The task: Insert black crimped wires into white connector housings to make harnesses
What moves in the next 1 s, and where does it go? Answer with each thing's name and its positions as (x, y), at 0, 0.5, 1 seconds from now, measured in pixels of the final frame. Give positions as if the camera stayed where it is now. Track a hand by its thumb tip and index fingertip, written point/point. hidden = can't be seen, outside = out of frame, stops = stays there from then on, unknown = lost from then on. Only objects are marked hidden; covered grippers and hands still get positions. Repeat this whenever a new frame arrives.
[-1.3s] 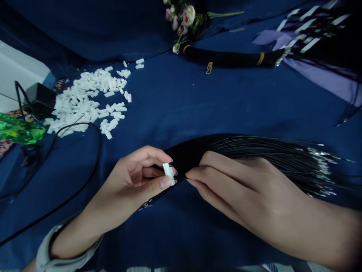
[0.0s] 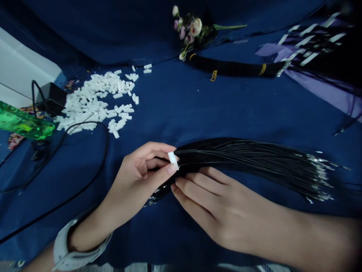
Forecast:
black crimped wire: hidden (175, 201) (177, 214)
right hand: (191, 206)/(177, 195) (193, 190)/(195, 195) (189, 199)/(191, 203)

